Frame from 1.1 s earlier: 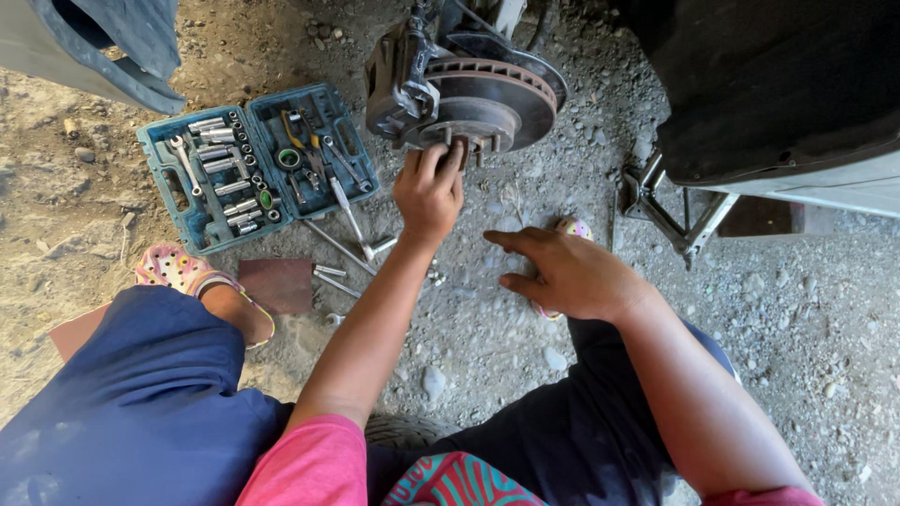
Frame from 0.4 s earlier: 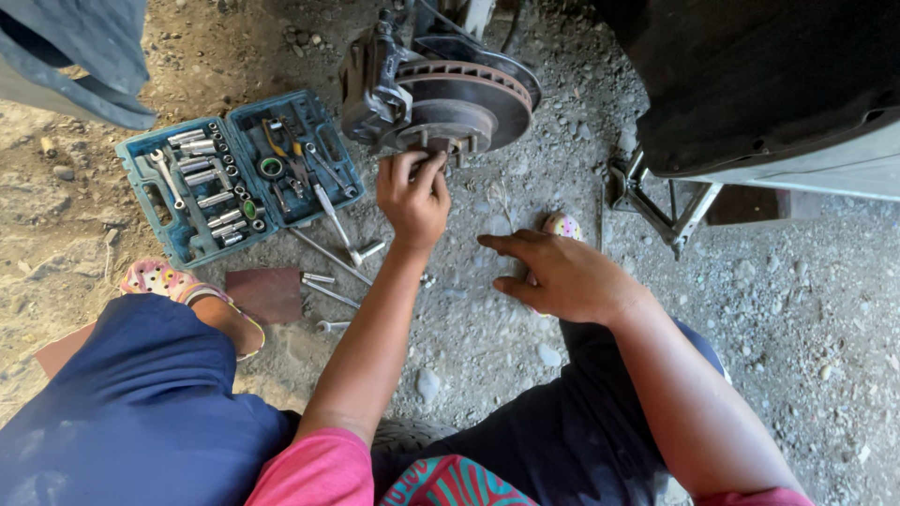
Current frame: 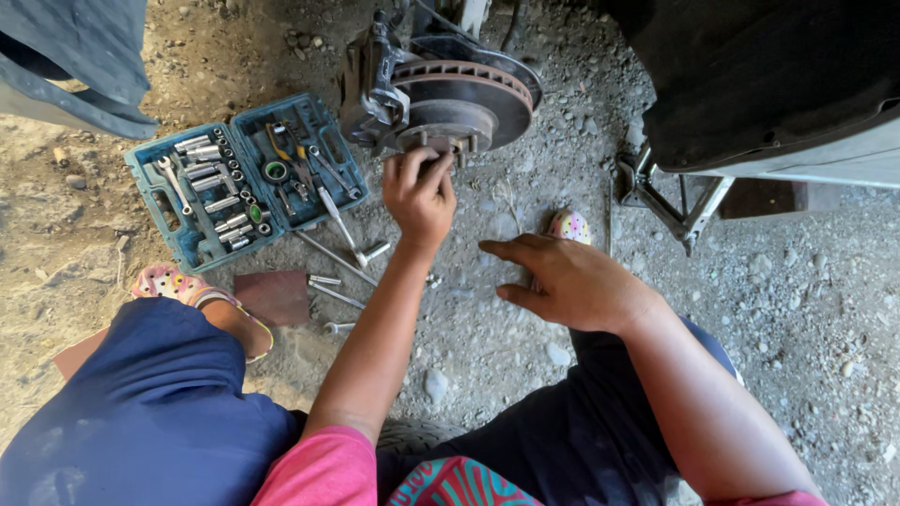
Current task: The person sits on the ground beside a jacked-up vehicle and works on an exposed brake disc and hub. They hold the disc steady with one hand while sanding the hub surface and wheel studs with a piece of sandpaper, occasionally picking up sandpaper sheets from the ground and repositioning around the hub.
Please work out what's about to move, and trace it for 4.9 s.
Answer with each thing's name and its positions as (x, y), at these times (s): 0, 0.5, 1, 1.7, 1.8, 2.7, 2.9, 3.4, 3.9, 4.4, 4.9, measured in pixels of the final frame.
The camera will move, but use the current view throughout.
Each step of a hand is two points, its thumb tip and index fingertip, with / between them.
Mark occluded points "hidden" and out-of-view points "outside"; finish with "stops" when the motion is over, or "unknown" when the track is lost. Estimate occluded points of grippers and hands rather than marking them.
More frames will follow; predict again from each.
small folded reddish-brown sandpaper piece: (440, 149) (486, 191) (495, 189) (511, 183) (507, 190) (508, 202) (505, 208) (511, 215) (507, 203) (501, 226) (435, 156)
left hand: (445, 167)/(452, 155) (481, 190)/(482, 179) (492, 185)/(489, 171) (453, 182)/(484, 145) (468, 191)/(491, 157) (501, 196)/(489, 193) (499, 201)/(489, 194) (495, 195)/(498, 195) (486, 191)/(476, 196) (499, 210)/(494, 212) (416, 148)/(422, 148)
right hand: (497, 296)/(477, 242) (544, 212)/(538, 176) (508, 217)/(510, 187) (561, 179)/(557, 154) (554, 183)/(559, 145) (525, 196)/(518, 188) (526, 192)/(522, 191) (521, 203)/(523, 206) (526, 194)/(530, 191) (515, 213)/(517, 197) (499, 236)/(496, 208)

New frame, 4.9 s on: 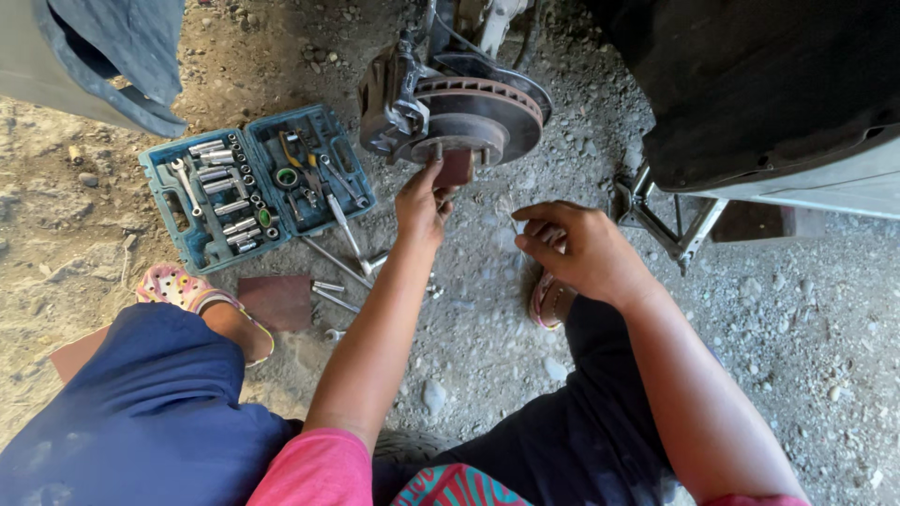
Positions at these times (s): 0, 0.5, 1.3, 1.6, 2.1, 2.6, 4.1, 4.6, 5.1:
small folded reddish-brown sandpaper piece: (453, 167) (416, 183) (461, 164) (484, 167) (415, 176) (441, 181) (442, 177) (446, 174) hidden
left hand: (436, 159)/(441, 160) (400, 172)/(406, 179) (462, 173)/(460, 163) (487, 182)/(487, 169) (412, 170)/(413, 177) (444, 178)/(431, 170) (436, 156)/(431, 151) (450, 161)/(443, 158) (455, 163)/(453, 153)
right hand: (521, 242)/(518, 216) (512, 238)/(506, 210) (516, 260)/(505, 226) (520, 261)/(508, 227) (514, 268)/(505, 235) (516, 267)/(503, 234) (457, 174)/(455, 170) (449, 167)/(437, 157) (455, 165)/(443, 158)

